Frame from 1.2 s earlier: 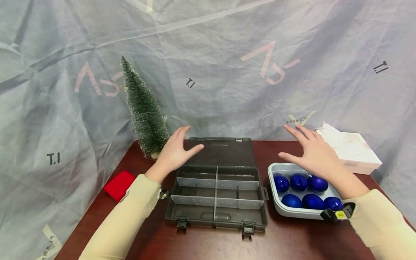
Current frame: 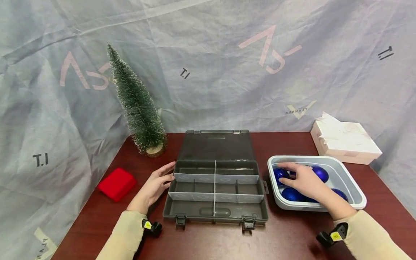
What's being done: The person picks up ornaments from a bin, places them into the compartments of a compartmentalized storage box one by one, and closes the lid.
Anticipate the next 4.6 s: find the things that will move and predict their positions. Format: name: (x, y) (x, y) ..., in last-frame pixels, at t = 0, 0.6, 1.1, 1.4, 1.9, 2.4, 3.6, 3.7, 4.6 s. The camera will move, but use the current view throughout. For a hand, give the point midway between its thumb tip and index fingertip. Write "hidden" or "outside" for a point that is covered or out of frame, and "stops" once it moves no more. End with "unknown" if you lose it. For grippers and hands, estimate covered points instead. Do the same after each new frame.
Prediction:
shiny blue ball ornament: (281, 176) (282, 174) (272, 162) (244, 156) (204, 160) (197, 167) (192, 170) stops
right hand: (280, 172) (283, 173) (274, 161) (247, 156) (206, 158) (197, 166) (239, 153) (257, 155) (292, 193)

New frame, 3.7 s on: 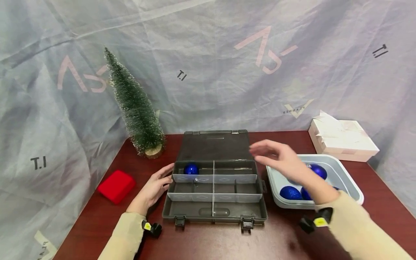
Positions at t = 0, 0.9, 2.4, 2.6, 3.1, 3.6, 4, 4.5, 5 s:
glittery blue ball ornament: (290, 194) (290, 192) (233, 161) (233, 164) (226, 170) (229, 169) stops
shiny blue ball ornament: (296, 172) (296, 172) (296, 172) (296, 172) (296, 172) (296, 172) (296, 172) (296, 173) (285, 164)
right hand: (254, 155) (290, 191) (239, 157) (238, 161) (235, 165) (272, 155) (298, 164) (298, 172) (289, 163)

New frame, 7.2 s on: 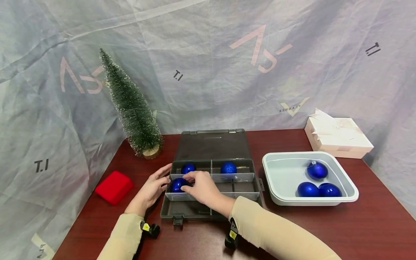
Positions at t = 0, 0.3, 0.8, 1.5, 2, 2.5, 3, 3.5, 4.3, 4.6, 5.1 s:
matte blue ball ornament: (308, 190) (308, 190) (308, 190) (306, 190) (303, 186) (282, 169) (237, 177) (207, 178) (202, 186) stops
right hand: (184, 182) (196, 172) (266, 168) (304, 185) (303, 181) (286, 162) (241, 169) (209, 173) (205, 181) (210, 178) (269, 159)

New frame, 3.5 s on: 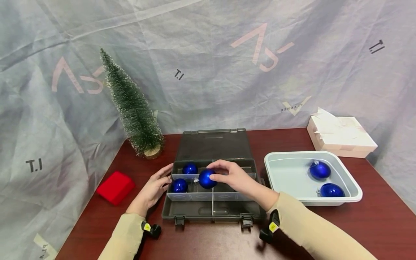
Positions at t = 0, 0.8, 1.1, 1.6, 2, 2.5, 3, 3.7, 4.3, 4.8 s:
matte blue ball ornament: (208, 178) (203, 186) stops
matte blue ball ornament: (320, 170) (320, 170) (320, 170) (320, 170) (320, 170) (316, 169) (308, 169) (252, 167) (228, 181) (226, 185)
right hand: (211, 173) (206, 181) (212, 178) (271, 159) (318, 156) (317, 165) (309, 166) (256, 165) (230, 179) (232, 182)

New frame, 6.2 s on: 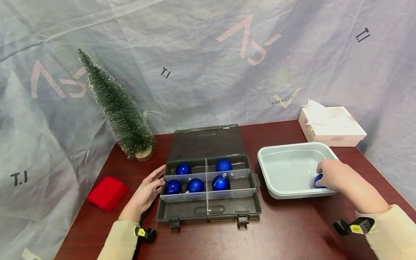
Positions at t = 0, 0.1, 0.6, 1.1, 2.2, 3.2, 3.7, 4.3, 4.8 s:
shiny blue ball ornament: (322, 181) (321, 180) (288, 159) (249, 170) (242, 182) stops
translucent gray storage box lid: (206, 141) (206, 141) (206, 141) (206, 141) (206, 141) (206, 141) (205, 139) (204, 129) (201, 131)
right hand: (321, 180) (321, 180) (292, 156) (252, 168) (241, 177) (246, 128) (244, 129) (246, 118) (252, 117)

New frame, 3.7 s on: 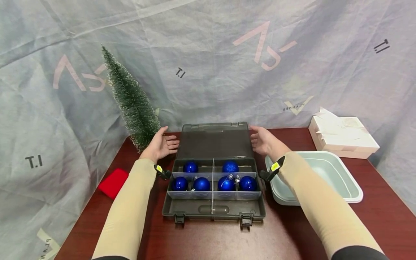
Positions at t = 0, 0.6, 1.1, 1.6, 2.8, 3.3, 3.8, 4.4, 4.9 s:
translucent gray storage box lid: (214, 140) (214, 130) (212, 132) (212, 142) (214, 182) stops
left hand: (174, 132) (171, 123) (166, 125) (160, 140) (159, 190) (165, 192) (175, 196) (205, 196) (236, 208)
right hand: (253, 133) (256, 122) (263, 121) (267, 134) (273, 184) (269, 191) (259, 200) stops

